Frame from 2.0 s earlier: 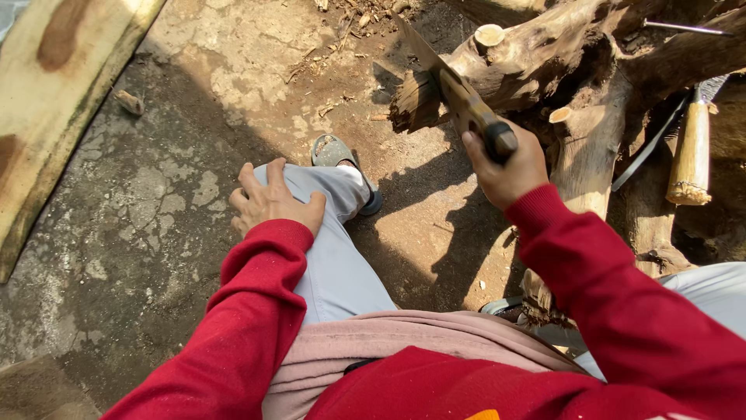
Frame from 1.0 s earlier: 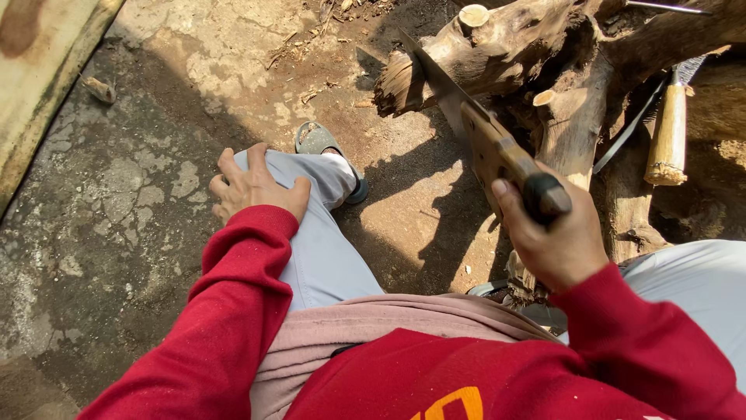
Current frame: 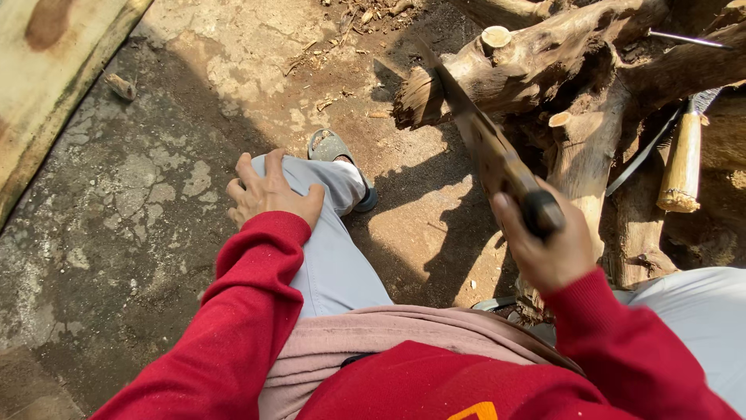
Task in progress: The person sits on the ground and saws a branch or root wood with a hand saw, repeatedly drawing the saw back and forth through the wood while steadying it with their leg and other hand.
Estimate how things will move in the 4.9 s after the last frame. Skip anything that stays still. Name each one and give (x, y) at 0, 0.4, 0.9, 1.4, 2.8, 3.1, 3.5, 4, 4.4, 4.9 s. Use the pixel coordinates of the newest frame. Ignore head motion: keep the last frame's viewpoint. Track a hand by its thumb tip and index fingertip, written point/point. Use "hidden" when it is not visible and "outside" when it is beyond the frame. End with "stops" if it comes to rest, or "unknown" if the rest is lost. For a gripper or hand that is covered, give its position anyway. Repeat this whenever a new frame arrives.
hand saw with wooden handle: (479, 134) (449, 76) (461, 97) (494, 142) (444, 60) (496, 75) (449, 64) (450, 54) (489, 43) (496, 31)
right hand: (499, 205)/(504, 187) (454, 122)/(462, 120) (474, 146)/(481, 146) (516, 214)/(521, 216) (451, 26)/(476, 34) (546, 6)/(552, 47) (460, 9)/(471, 40) outside/(472, 26) outside/(512, 4) outside

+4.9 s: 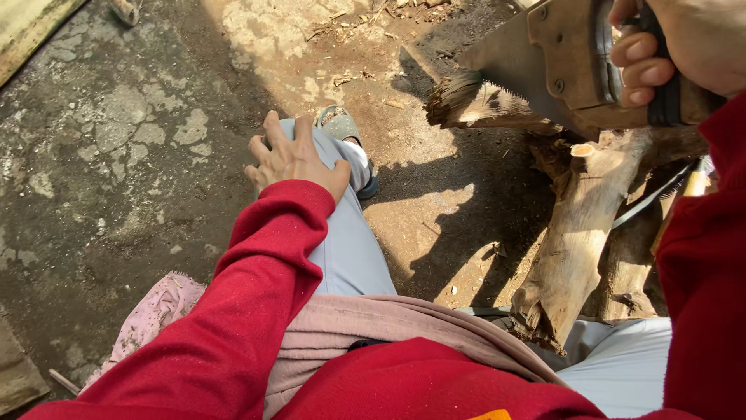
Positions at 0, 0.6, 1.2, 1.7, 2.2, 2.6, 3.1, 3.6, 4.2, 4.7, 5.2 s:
hand saw with wooden handle: (554, 61) (558, 68) (548, 65) (561, 75) (565, 74) (512, 73) (508, 63) (508, 64) (502, 69) (508, 70) (511, 77)
right hand: outside/(617, 28) outside/(611, 23) outside/(609, 30) (643, 7)/(619, 36) outside/(642, 35) (552, 10)/(552, 51) (540, 16)/(538, 51) (546, 11)/(544, 49) (535, 16)/(533, 55) (545, 19)/(539, 47) (539, 27)/(532, 57)

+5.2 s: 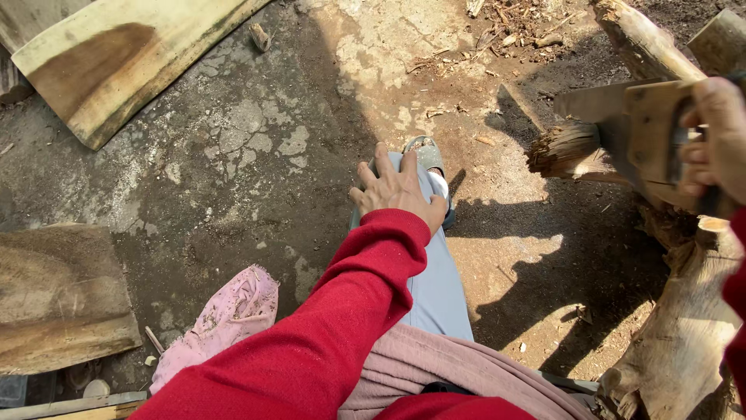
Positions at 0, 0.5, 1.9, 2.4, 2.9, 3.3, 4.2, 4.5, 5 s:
hand saw with wooden handle: (645, 134) (682, 140) (649, 136) (652, 130) (648, 135) (725, 139) (645, 131) (699, 139) (725, 166)
right hand: (692, 85)/(675, 116) (703, 109)/(689, 139) (705, 87)/(685, 127) (715, 77)/(692, 124) (726, 86)/(703, 128) outside (720, 85)/(701, 123) outside outside

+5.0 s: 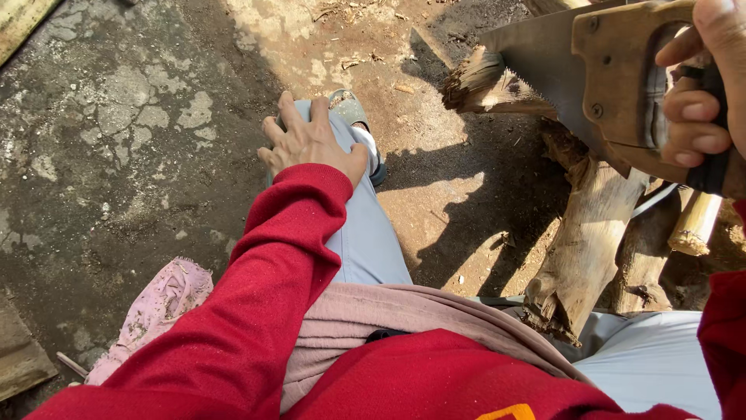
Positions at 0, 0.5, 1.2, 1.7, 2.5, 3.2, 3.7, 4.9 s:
hand saw with wooden handle: (594, 79) (598, 80) (588, 66) (598, 69) (535, 43) (535, 55) (527, 48) (530, 48)
right hand: (692, 23)/(649, 53) (716, 18)/(653, 43) (678, 3)/(620, 54) (702, 8)/(648, 44) outside/(565, 23) outside/(567, 7) outside/(561, 31) outside/(567, 4)

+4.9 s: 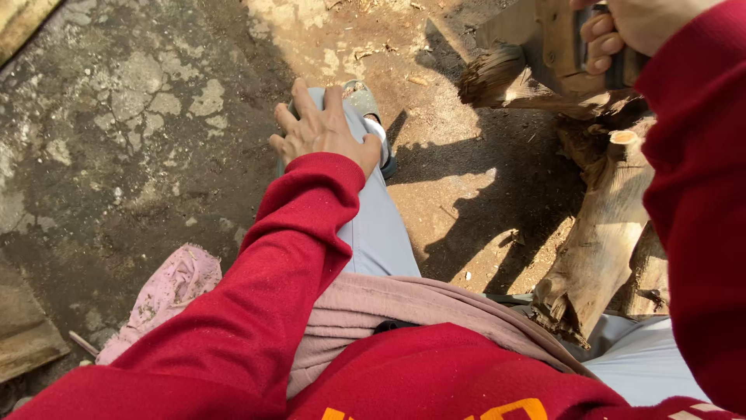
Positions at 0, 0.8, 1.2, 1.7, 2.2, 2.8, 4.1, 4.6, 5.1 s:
hand saw with wooden handle: (554, 39) (628, 47) (587, 47) (552, 70) (544, 54) (543, 56) (548, 96) (540, 57) (537, 56)
left hand: (365, 132)/(334, 89) (364, 135)/(333, 91) (365, 135)/(334, 95) (364, 136)/(334, 92) (360, 144)/(329, 98) stops
right hand: outside outside/(677, 37) (646, 6)/(620, 33) (584, 50)/(584, 75) (548, 59)/(550, 48) (534, 87)/(539, 98) (535, 145)/(539, 148) (530, 95)/(539, 78) (535, 90)/(541, 76)

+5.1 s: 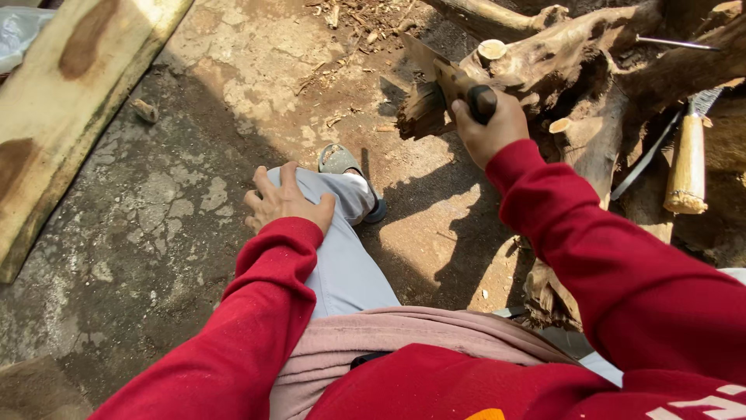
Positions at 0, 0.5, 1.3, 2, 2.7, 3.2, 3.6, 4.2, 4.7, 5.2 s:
hand saw with wooden handle: (449, 82) (472, 110) (454, 88) (495, 133) (504, 137) (513, 139) (463, 98) (458, 93) (454, 82) (451, 89)
right hand: (457, 108)/(462, 96) (488, 140)/(491, 134) (461, 110)/(467, 86) (516, 164)/(515, 127) (531, 171)/(532, 133) (539, 173)/(549, 179) (474, 109)/(480, 92) (468, 122)/(479, 121) (460, 115)/(464, 113) (465, 123)/(469, 116)

